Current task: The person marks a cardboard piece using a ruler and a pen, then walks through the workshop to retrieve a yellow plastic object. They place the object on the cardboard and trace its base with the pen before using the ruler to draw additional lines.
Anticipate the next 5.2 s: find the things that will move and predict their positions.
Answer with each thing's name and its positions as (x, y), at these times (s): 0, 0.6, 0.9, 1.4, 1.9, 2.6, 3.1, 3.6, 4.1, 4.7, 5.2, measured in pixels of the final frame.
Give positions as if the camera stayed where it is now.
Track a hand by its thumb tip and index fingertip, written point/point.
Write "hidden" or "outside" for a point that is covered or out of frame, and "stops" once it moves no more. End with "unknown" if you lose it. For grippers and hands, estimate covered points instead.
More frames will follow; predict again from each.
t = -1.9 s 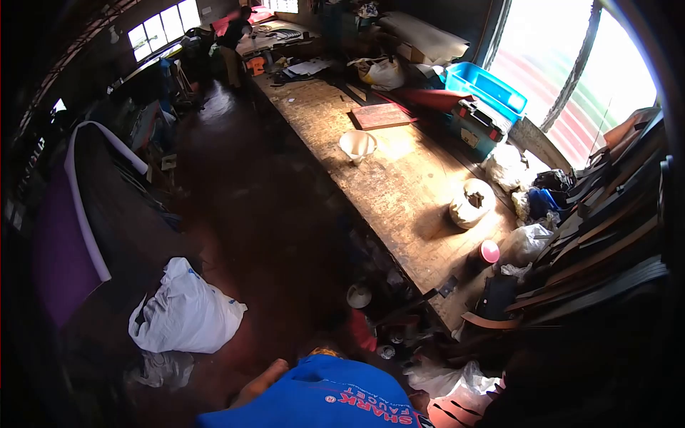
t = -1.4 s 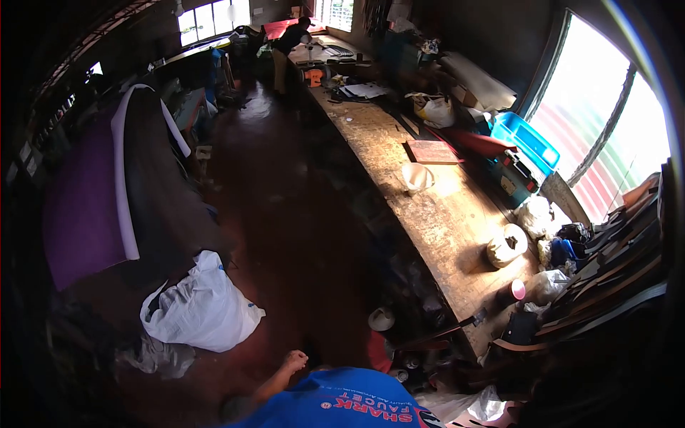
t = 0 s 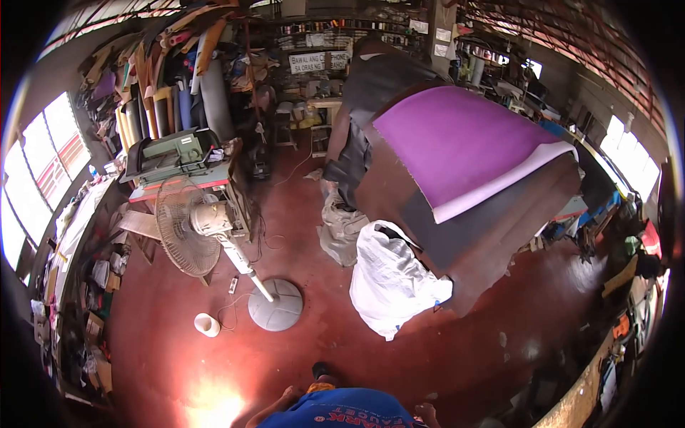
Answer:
left hand: (310, 397)/(305, 393) (295, 369)/(294, 372) (293, 365)/(292, 368) (372, 357)/(370, 359) (432, 334)/(427, 336) (581, 266)/(581, 265) (639, 218)/(641, 215) (628, 192)/(630, 194) (633, 201)/(635, 202) (640, 210)/(642, 210) (635, 203)/(638, 205)
right hand: (413, 407)/(414, 408) (401, 382)/(400, 388) (412, 373)/(416, 377) (447, 389)/(448, 389) (466, 398)/(465, 400) (528, 364)/(529, 363) (557, 343)/(555, 346) (566, 317)/(564, 321) (573, 304)/(570, 309) (594, 285)/(593, 287) (590, 282)/(588, 286)

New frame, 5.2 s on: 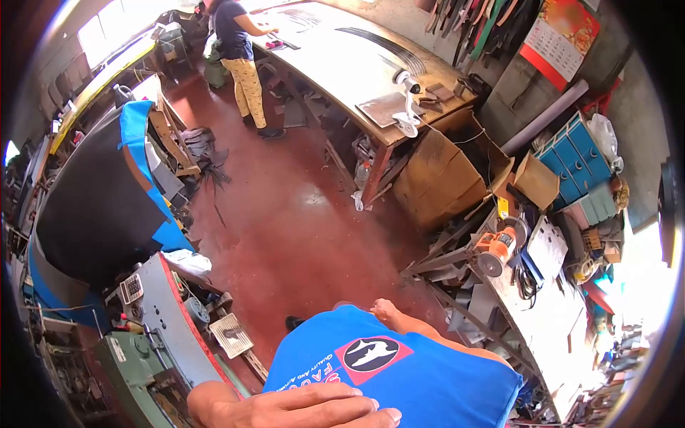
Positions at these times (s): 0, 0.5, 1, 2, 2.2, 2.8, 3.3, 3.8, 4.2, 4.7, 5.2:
left hand: outside/(390, 415) (200, 304)/(222, 275) (204, 111)/(209, 96) outside outside unknown
right hand: (368, 309)/(371, 307) (342, 285)/(348, 285) (318, 211)/(321, 214) (310, 267)/(309, 264) (298, 297)/(298, 294) (284, 340)/(284, 336) (298, 402)/(294, 399) (366, 424)/(362, 424) outside outside outside

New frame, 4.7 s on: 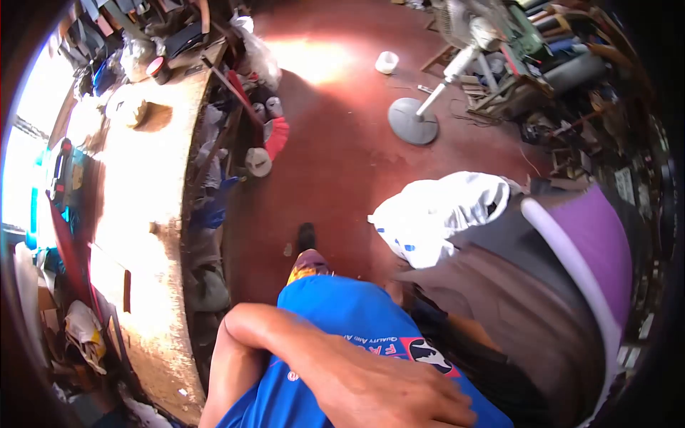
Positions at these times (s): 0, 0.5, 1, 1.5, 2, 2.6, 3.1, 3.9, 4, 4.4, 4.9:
right hand: (397, 278)/(397, 281) (393, 210)/(392, 215) (399, 63)/(399, 68) (391, 62)/(393, 68) (409, 12)/(409, 14) (403, 2)/(404, 6) outside outside stops

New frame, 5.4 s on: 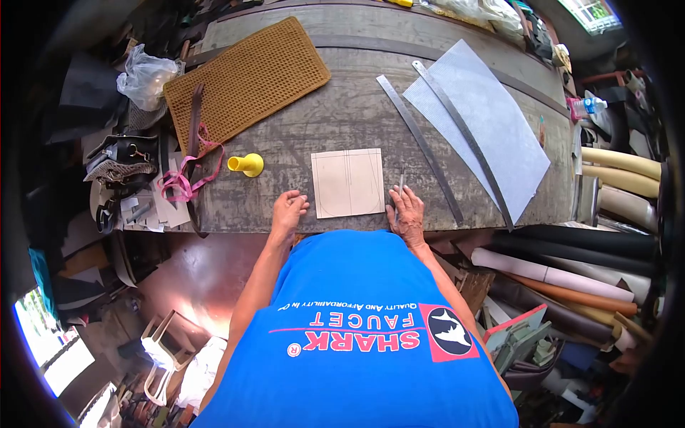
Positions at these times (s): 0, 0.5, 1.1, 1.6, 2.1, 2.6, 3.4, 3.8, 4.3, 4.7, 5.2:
square marked cardboard piece: (348, 183) (348, 183) (349, 182) (349, 182) (348, 182) (348, 182) (337, 162) stops
silver pen: (401, 181) (389, 183) (390, 182) (390, 182) hidden hidden (413, 177) stops
left hand: (304, 196)/(300, 191) (309, 190)/(306, 187) (316, 186)/(321, 185) (315, 186)/(320, 184) (315, 186)/(319, 184) (318, 186)/(321, 185) (295, 143)/(287, 122) (303, 178)/(296, 158) (302, 179)/(292, 157) (302, 179)/(289, 155) (302, 180)/(295, 158)

